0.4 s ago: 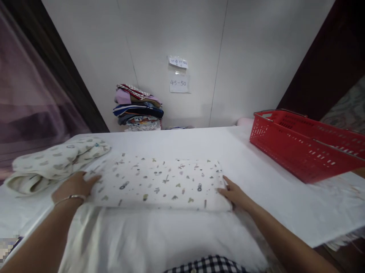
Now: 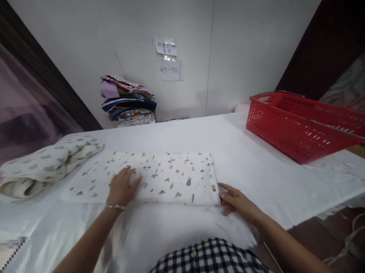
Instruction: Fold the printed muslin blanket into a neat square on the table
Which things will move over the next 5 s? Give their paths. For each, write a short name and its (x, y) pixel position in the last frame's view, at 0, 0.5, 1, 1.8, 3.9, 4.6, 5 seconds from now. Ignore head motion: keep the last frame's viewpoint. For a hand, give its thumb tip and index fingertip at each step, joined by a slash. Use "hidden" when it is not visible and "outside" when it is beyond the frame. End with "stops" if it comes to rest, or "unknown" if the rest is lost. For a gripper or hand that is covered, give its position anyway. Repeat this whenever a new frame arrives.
white printed muslin blanket: (149, 177) (151, 177) (151, 177) (150, 179) (166, 179) (192, 183) (186, 180)
left hand: (139, 178)/(135, 171) (198, 202)/(198, 189) (190, 194)/(187, 180) (211, 214)/(212, 200) (73, 192)/(71, 190) (133, 220)/(133, 211) (139, 230)/(137, 217)
right hand: (220, 194)/(219, 184) (219, 207)/(216, 190) (215, 211)/(210, 206) (213, 167)/(212, 163) unknown

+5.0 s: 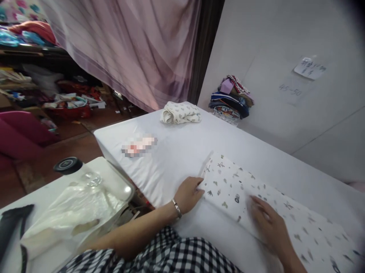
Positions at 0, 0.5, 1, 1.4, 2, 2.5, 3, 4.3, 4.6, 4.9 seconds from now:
white printed muslin blanket: (259, 199) (258, 205) (258, 206) (258, 207) (257, 205) (259, 206) (259, 202) (235, 197) (235, 197) (239, 201)
left hand: (202, 192)/(205, 181) (206, 195)/(209, 186) (199, 189)/(201, 182) (201, 192)/(201, 178) (201, 191)/(202, 183) (205, 196)/(201, 195) (205, 191)/(197, 196) (201, 185)/(196, 190) stops
right hand: (257, 208)/(256, 200) (209, 171)/(213, 161) (213, 173)/(219, 160) (211, 170)/(222, 159) (211, 177)/(216, 159) (212, 176)/(219, 158) (220, 160)/(223, 152) (215, 154)/(215, 150) (214, 155)/(214, 151) (220, 155)/(219, 153)

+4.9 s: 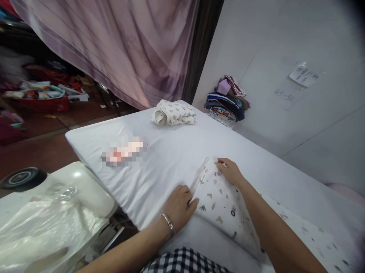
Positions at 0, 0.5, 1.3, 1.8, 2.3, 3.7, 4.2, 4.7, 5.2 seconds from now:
white printed muslin blanket: (240, 218) (233, 215) (271, 219) (268, 223) (265, 226) (256, 220) stops
left hand: (198, 200)/(191, 207) (196, 202)/(189, 210) (195, 199)/(187, 207) (204, 192)/(200, 184) (216, 187)/(214, 175) (237, 174)/(236, 174) (241, 178)/(238, 177) (239, 175)/(237, 175) (237, 174)/(234, 174)
right hand: (218, 163)/(216, 160) (214, 164)/(212, 164) (215, 178)/(218, 164) (221, 186)/(224, 173) unknown

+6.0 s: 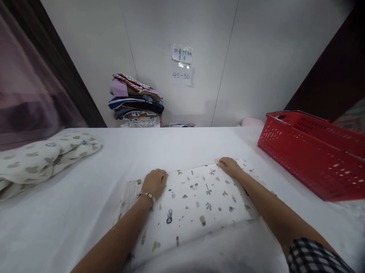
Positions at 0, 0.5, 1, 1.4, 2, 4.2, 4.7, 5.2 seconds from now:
left hand: (167, 174)/(166, 175) (167, 173)/(166, 175) (167, 173)/(166, 175) (167, 173)/(166, 175) (167, 173)/(165, 175) (122, 249)/(115, 253) (121, 238)/(115, 234) (121, 237)/(114, 230)
right hand: (218, 163)/(219, 165) (224, 163)/(224, 163) (222, 175)/(219, 164) (227, 171)/(226, 161) (237, 174)/(239, 165) unknown

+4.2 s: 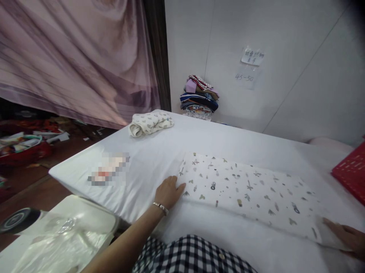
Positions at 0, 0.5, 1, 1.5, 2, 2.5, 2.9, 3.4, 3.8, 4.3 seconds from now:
white printed muslin blanket: (242, 187) (241, 187) (240, 188) (232, 187) (234, 188) stops
left hand: (183, 183)/(177, 184) (185, 176)/(179, 174) (185, 176)/(178, 172) (177, 176)/(170, 169) (195, 177)/(190, 164) (194, 177)/(190, 165) (189, 171)/(187, 164) (182, 165)/(180, 165) (174, 168)/(173, 171) (166, 192)/(167, 189)

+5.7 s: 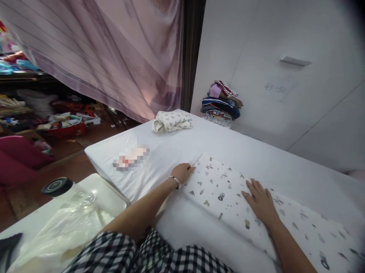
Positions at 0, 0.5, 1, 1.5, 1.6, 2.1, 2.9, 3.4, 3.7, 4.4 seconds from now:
white printed muslin blanket: (249, 208) (248, 208) (248, 208) (248, 208) (248, 207) (248, 207) (247, 204) (246, 204) (245, 204) (241, 203)
left hand: (195, 168)/(191, 173) (197, 166)/(194, 171) (199, 163)/(196, 167) (206, 157)/(200, 159) (205, 158)/(200, 159) (215, 168)/(213, 157) stops

